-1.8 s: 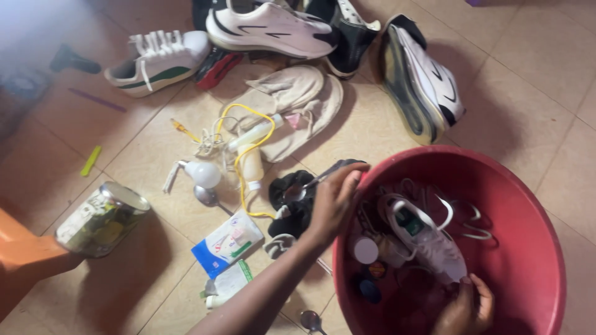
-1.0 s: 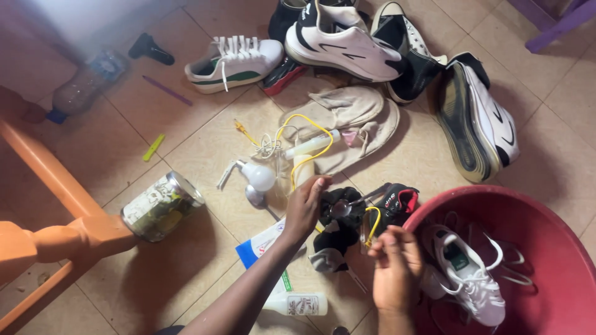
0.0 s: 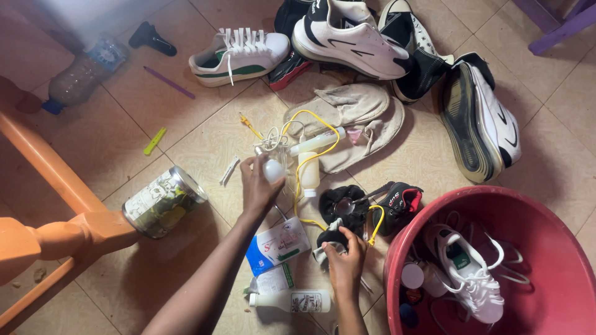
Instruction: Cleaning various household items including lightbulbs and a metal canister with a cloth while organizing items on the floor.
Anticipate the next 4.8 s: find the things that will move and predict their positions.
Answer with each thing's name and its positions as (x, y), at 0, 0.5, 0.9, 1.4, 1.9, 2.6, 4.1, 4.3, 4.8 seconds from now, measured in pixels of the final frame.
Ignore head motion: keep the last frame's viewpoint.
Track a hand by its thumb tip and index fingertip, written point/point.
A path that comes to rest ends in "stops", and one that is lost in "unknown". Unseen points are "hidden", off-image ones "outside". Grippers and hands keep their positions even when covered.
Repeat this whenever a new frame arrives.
white light bulb: (272, 169) (309, 156) (328, 180) (336, 203) (350, 213) (340, 210) (312, 186) (315, 188) (333, 208)
black and grey sock: (332, 242) (330, 242) (338, 238) (336, 240) (323, 246) (323, 246) (324, 233) (340, 223) (349, 217)
left hand: (283, 179)/(266, 155) (311, 166)/(305, 139) (315, 167)/(330, 163) (319, 183)/(334, 187) (335, 192)/(347, 192) (342, 203)/(338, 196) (295, 164)/(323, 174) (304, 167)/(319, 168) (333, 196)/(340, 191)
right hand: (326, 244)/(339, 230) (333, 242)/(337, 236) (318, 253)/(334, 236) (346, 236)/(347, 227) (369, 218)/(368, 209) (367, 218)/(365, 212) (335, 235)/(341, 230) (361, 229)/(364, 226) (351, 198)/(347, 183)

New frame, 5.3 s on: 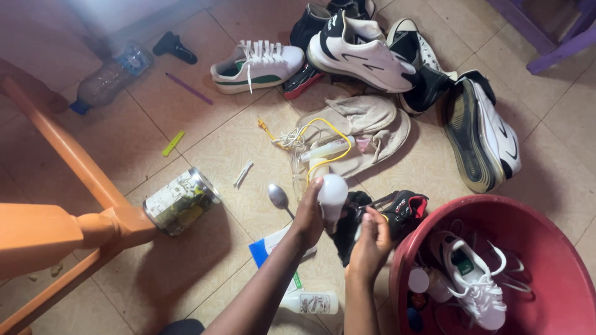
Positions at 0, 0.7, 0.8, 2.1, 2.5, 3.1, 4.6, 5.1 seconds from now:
white light bulb: (332, 196) (347, 191) (349, 189) (361, 165) (362, 168) (351, 187) (345, 190) (347, 178)
black and grey sock: (348, 233) (349, 222) (351, 220) (361, 195) (358, 203) (364, 189) (363, 196) (351, 193)
left hand: (319, 178)/(334, 179) (343, 179)/(344, 170) (346, 178)/(347, 167) (359, 152)/(361, 144) (357, 155)/(358, 144) (364, 206)/(359, 175) (334, 170)/(353, 182) (335, 166)/(351, 175)
right hand: (372, 216)/(369, 209) (340, 212)/(360, 206) (341, 210)/(361, 205) (349, 182)/(370, 182) (349, 189)/(370, 188) (360, 186)/(366, 174) (362, 186)/(367, 179) (350, 189)/(360, 178)

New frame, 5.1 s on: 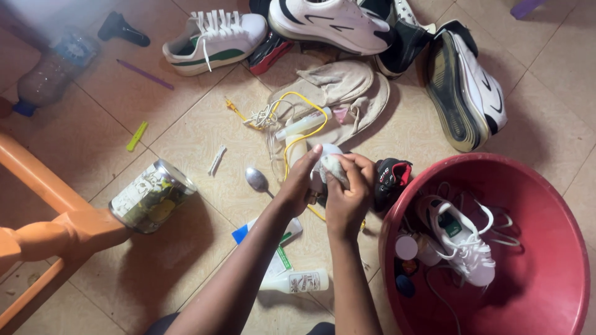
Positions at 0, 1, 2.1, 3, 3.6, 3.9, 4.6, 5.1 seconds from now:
white light bulb: (327, 158) (327, 158) (322, 156) (333, 165) (332, 172) (322, 167) (333, 173) (327, 175)
black and grey sock: (330, 175) (335, 199) (333, 186) (333, 194) (333, 196) (335, 191) (345, 185) (342, 186)
left hand: (313, 146)/(332, 154) (314, 141)/(335, 146) (334, 155)/(325, 142) (329, 158)/(329, 151) (316, 158)/(330, 169) (303, 153)/(322, 169) (336, 182)/(338, 157) (315, 154)/(336, 160)
right hand: (330, 170)/(340, 157) (345, 191)/(344, 178) (334, 183)/(347, 167) (348, 181)/(355, 166) (345, 190)/(352, 167) (350, 184)/(353, 167) (356, 164)/(360, 156) (352, 163)/(356, 155)

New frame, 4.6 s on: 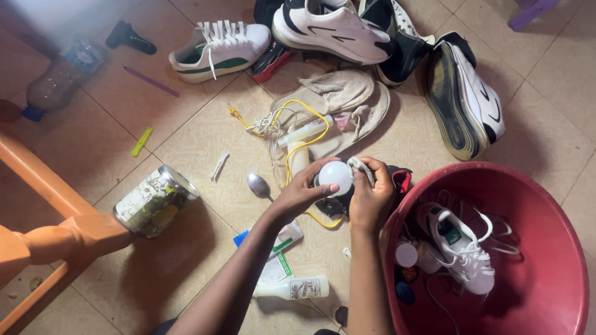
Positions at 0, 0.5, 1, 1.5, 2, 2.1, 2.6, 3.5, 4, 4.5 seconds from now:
white light bulb: (334, 179) (329, 180) (320, 186) (330, 188) (350, 179) (350, 179) (353, 177) (356, 176) (354, 178) (352, 181)
black and grey sock: (346, 191) (343, 191) (341, 196) (338, 213) (347, 208) (347, 209) (349, 206) (348, 207) (347, 209) (338, 190)
left hand: (337, 187)/(340, 163) (317, 159)/(337, 166) (304, 160)/(329, 172) (309, 162)/(330, 172) (339, 193)/(338, 173) (341, 193)/(337, 174) (343, 188)/(341, 171) (344, 183)/(343, 174) (341, 184)/(340, 175) (340, 193)/(341, 168)
right hand: (357, 170)/(361, 162) (354, 169)/(358, 161) (354, 177)/(357, 168) (337, 191)/(341, 170) (358, 186)/(372, 172) (357, 186)/(372, 172) (359, 184)/(374, 169) (364, 183)/(377, 172) (361, 186)/(378, 172) (356, 196)/(371, 167)

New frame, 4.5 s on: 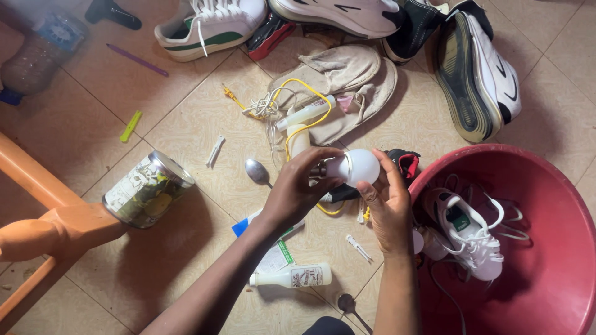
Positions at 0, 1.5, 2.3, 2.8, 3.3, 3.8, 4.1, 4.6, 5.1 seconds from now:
white light bulb: (353, 167) (359, 154) (354, 151) (355, 151) (353, 151) (355, 156) (355, 161) (331, 149) (305, 159)
black and grey sock: (343, 192) (343, 192) (343, 192) (343, 192) (343, 192) (343, 192) (343, 192) (343, 192) (342, 177)
left hand: (341, 182)/(341, 155) (343, 147)/(343, 144) (326, 150)/(330, 129) (335, 158)/(332, 133) (333, 160)/(330, 137) (339, 158)/(335, 138) (344, 158)/(338, 140) (341, 166)/(329, 131) (292, 147)/(296, 130)
right hand: (358, 184)/(374, 151) (354, 175)/(382, 141) (362, 170)/(383, 139) (369, 164)/(383, 135) (365, 164)/(382, 133) (374, 155)/(371, 150) (384, 149)/(371, 165) (368, 147)/(340, 156) (349, 184)/(350, 171)

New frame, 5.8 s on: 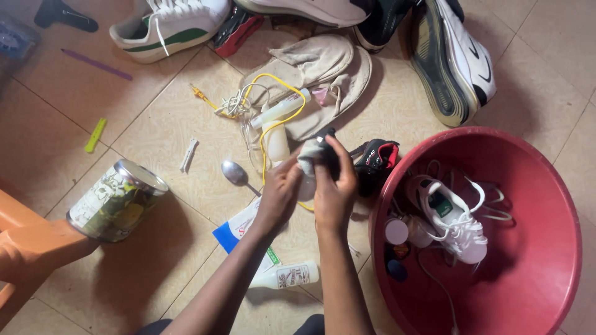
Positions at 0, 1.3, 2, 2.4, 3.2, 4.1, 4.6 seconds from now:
white light bulb: (306, 181) (321, 173) (430, 212) (419, 210) (415, 213) hidden hidden
black and grey sock: (319, 155) (270, 172) (283, 172) stops
left hand: (302, 163)/(311, 152) (310, 154)/(331, 139) (424, 193)/(429, 182) (409, 183)/(420, 181) (416, 188)/(418, 181) (312, 171)/(296, 150) (199, 154)/(198, 144)
right hand: (328, 157)/(333, 143) (367, 160)/(359, 143) (448, 215)/(431, 196) (438, 215)/(428, 197) (434, 229)/(426, 212) (403, 200)/(399, 189) (279, 192)/(274, 185)

